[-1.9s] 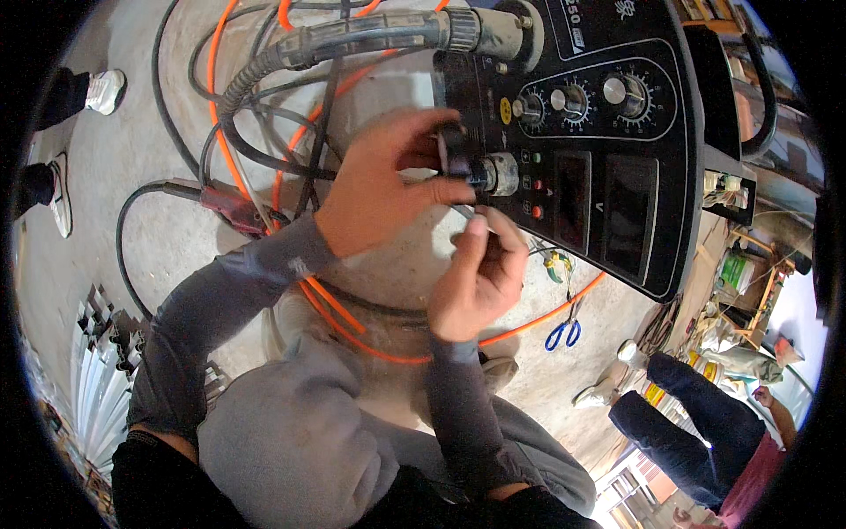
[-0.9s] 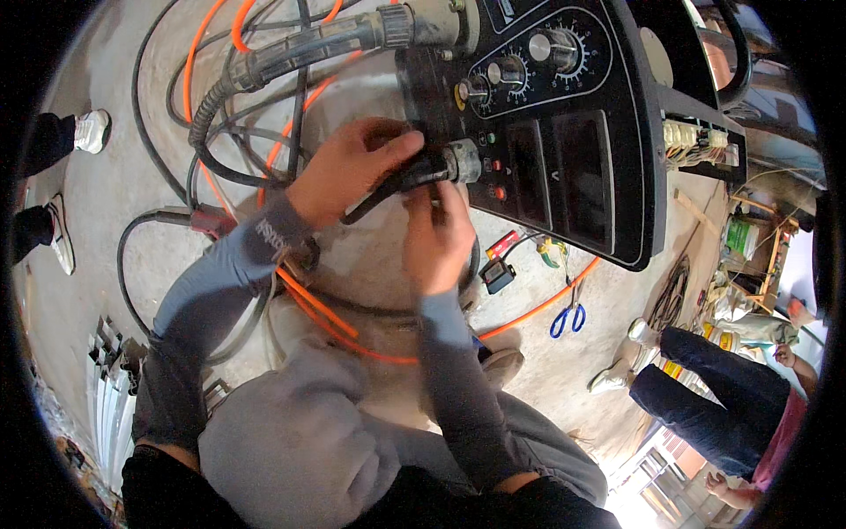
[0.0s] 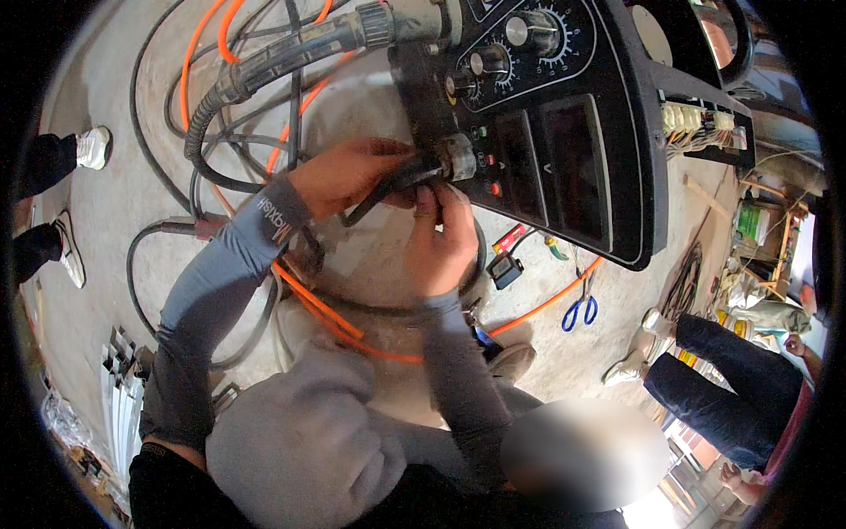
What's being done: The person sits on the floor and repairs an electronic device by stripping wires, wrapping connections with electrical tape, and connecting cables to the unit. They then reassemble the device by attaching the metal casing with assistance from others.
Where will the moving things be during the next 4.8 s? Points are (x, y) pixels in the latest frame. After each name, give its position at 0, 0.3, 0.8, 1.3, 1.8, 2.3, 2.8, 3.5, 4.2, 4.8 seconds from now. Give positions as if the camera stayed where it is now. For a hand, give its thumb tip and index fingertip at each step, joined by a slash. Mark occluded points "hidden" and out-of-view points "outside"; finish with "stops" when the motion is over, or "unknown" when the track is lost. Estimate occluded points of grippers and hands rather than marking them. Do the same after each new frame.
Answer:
black electrical tape roll: (403, 194) (423, 136) (450, 214) (405, 131) (470, 204) (400, 187) (446, 117) (443, 207) hidden hidden
left hand: (413, 148)/(427, 156) (428, 163)/(413, 107) (403, 183)/(413, 131) (413, 118)/(414, 113) (430, 227)/(444, 159) (409, 160)/(418, 167) (446, 151)/(422, 64) (392, 153)/(405, 137) (399, 234)/(420, 182) (399, 167)/(379, 151)
right hand: (427, 197)/(435, 185) (441, 207)/(464, 182) (438, 228)/(450, 207) (440, 217)/(453, 197) (458, 225)/(473, 199) (419, 187)/(412, 187) (448, 214)/(463, 188) (438, 221)/(444, 208) (417, 212)/(443, 179) (399, 217)/(398, 225)

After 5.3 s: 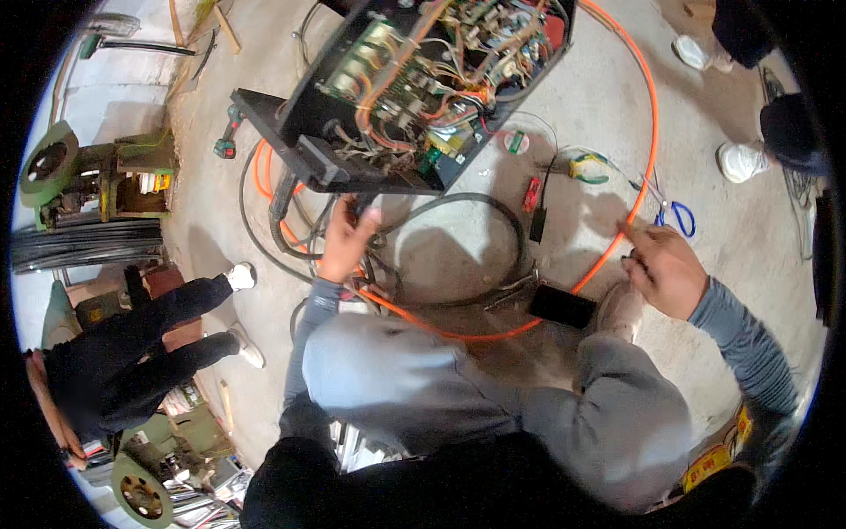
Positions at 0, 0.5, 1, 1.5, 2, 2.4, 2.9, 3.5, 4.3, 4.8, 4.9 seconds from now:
black electrical tape roll: hidden (640, 283) (651, 263) (647, 266) (641, 272) (630, 270) stops
left hand: (372, 202)/(369, 192) (314, 198)/(316, 187) (298, 255)/(298, 236) (663, 383)/(664, 380) (603, 446)/(619, 432) (539, 217)/(534, 201) (567, 167)/(559, 165) (468, 162)/(449, 132) (449, 123)/(438, 102) (454, 110)/(442, 99) (456, 110)/(444, 99)
right hand: (634, 265)/(626, 233) (636, 290)/(641, 269) (653, 274)/(654, 252) (650, 277)/(650, 260) (641, 283)/(643, 265) (634, 275)/(634, 267) (591, 190)/(587, 169) (489, 147)/(496, 130) (465, 116)/(467, 117) (464, 97)/(463, 95) (462, 93)/(461, 92)

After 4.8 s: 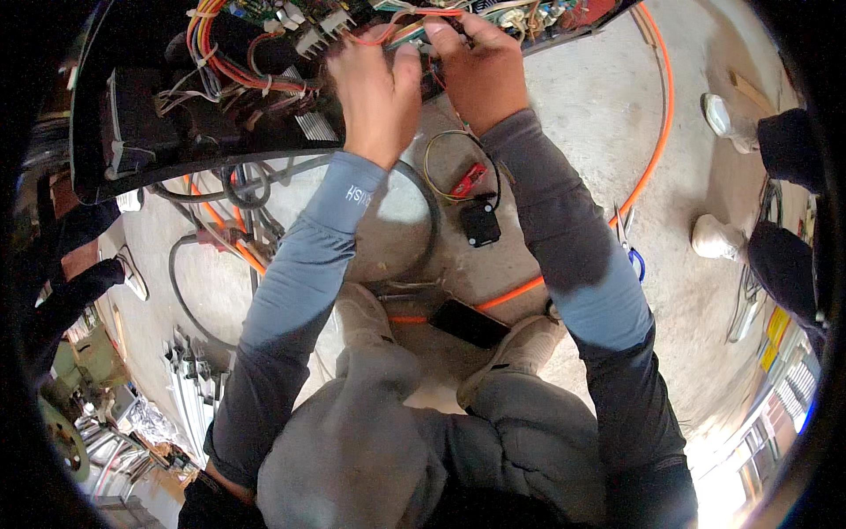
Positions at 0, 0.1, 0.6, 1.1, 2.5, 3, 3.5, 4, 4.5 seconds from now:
black electrical tape roll: (554, 312) (554, 312) (554, 312) (554, 312) (554, 312) (554, 302) (494, 269) (436, 211) (371, 103)
left hand: (406, 44)/(395, 23) (409, 45)/(398, 24) (405, 30)/(395, 25) (410, 46)/(408, 27) (324, 27)/(331, 20) (387, 154)/(413, 148) (483, 286)/(488, 249) (421, 201)/(421, 192) (359, 90)/(366, 72)
right hand: (430, 30)/(429, 27) (429, 24)/(428, 22) (425, 65)/(442, 61) (444, 33)/(442, 28) (549, 205)/(556, 190) (567, 319)/(563, 310) (509, 308)/(513, 285) (437, 212)/(437, 187) (375, 74)/(373, 80)

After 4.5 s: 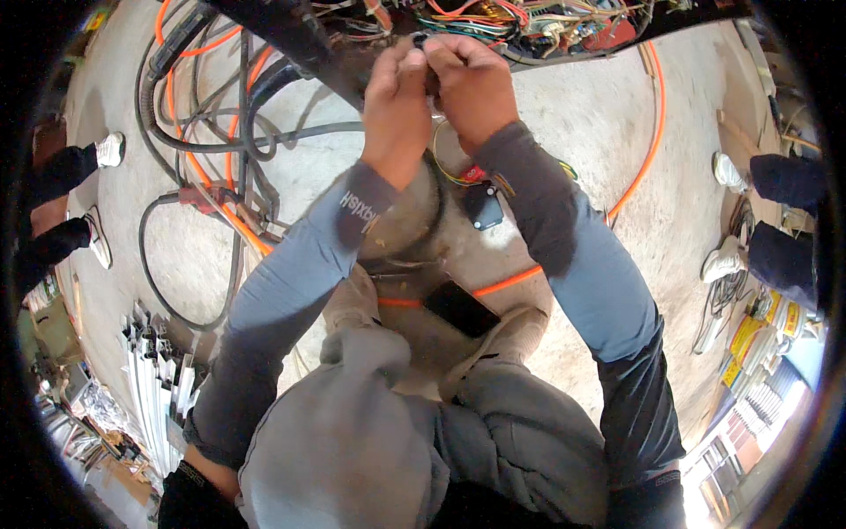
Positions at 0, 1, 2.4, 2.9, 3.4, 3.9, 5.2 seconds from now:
left hand: (418, 55)/(420, 44) (412, 72)/(418, 58) (420, 49)/(438, 41) (435, 79)/(434, 36) (434, 80)/(430, 31) (420, 38)/(430, 26) (438, 66)/(437, 46)
right hand: (432, 47)/(424, 53) (427, 74)/(419, 49) (430, 33)/(436, 31) (442, 32)/(445, 23) (439, 39)/(439, 22) (423, 40)/(426, 28) (417, 22)/(421, 16)

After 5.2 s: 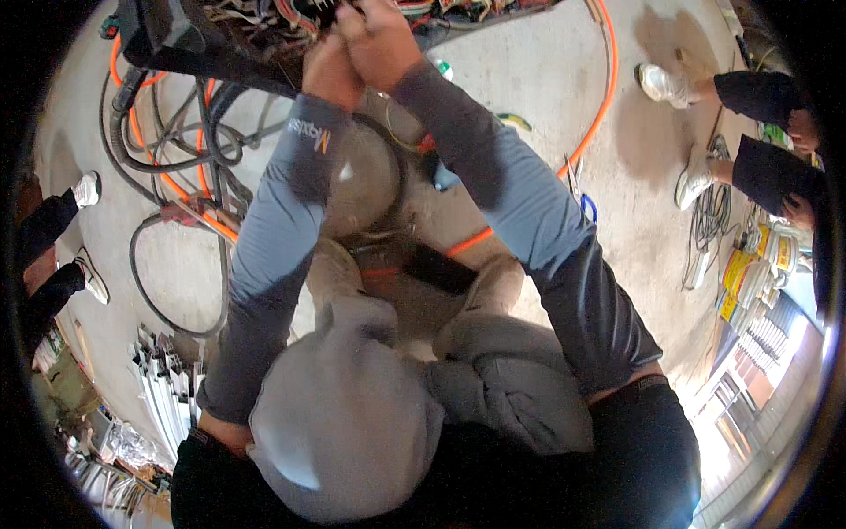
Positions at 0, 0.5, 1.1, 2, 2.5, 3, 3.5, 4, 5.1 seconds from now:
small black wired module with QR label: (443, 173) (443, 173) (443, 173) (430, 180) (105, 32) hidden (134, 29) (125, 33) (125, 33)
left hand: (370, 50)/(367, 31) (336, 51)/(348, 39) (345, 33)/(365, 36) (425, 204)/(426, 159) unknown
right hand: (338, 17)/(342, 10) (344, 20)/(358, 7) (341, 41)/(370, 23) (429, 201)/(431, 150) (251, 155)/outside outside outside (465, 103)/(463, 89) (453, 196)/(449, 178)

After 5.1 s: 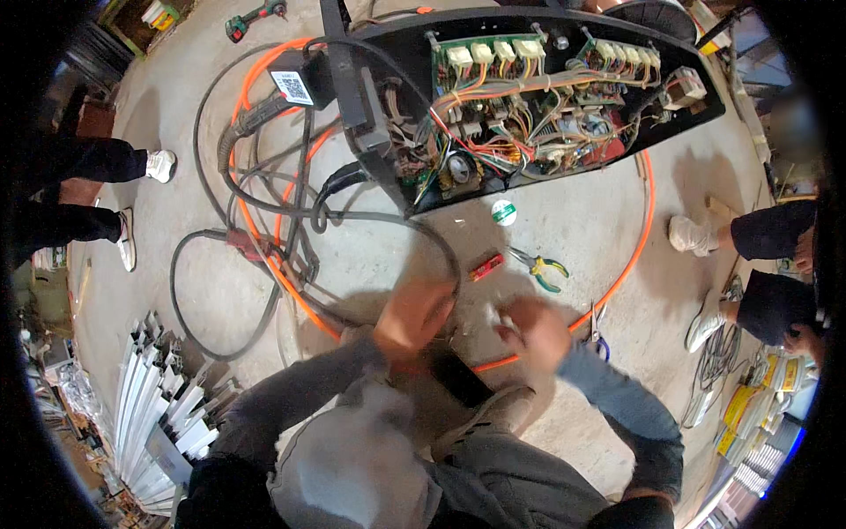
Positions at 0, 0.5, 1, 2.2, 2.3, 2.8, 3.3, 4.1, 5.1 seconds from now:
black metal casing cover: hidden hidden hidden (191, 504) (191, 504) (191, 504) outside hidden hidden
left hand: (449, 308)/(450, 286) (486, 405)/(491, 394) unknown
right hand: (498, 325)/(500, 310) outside/(600, 497) unknown

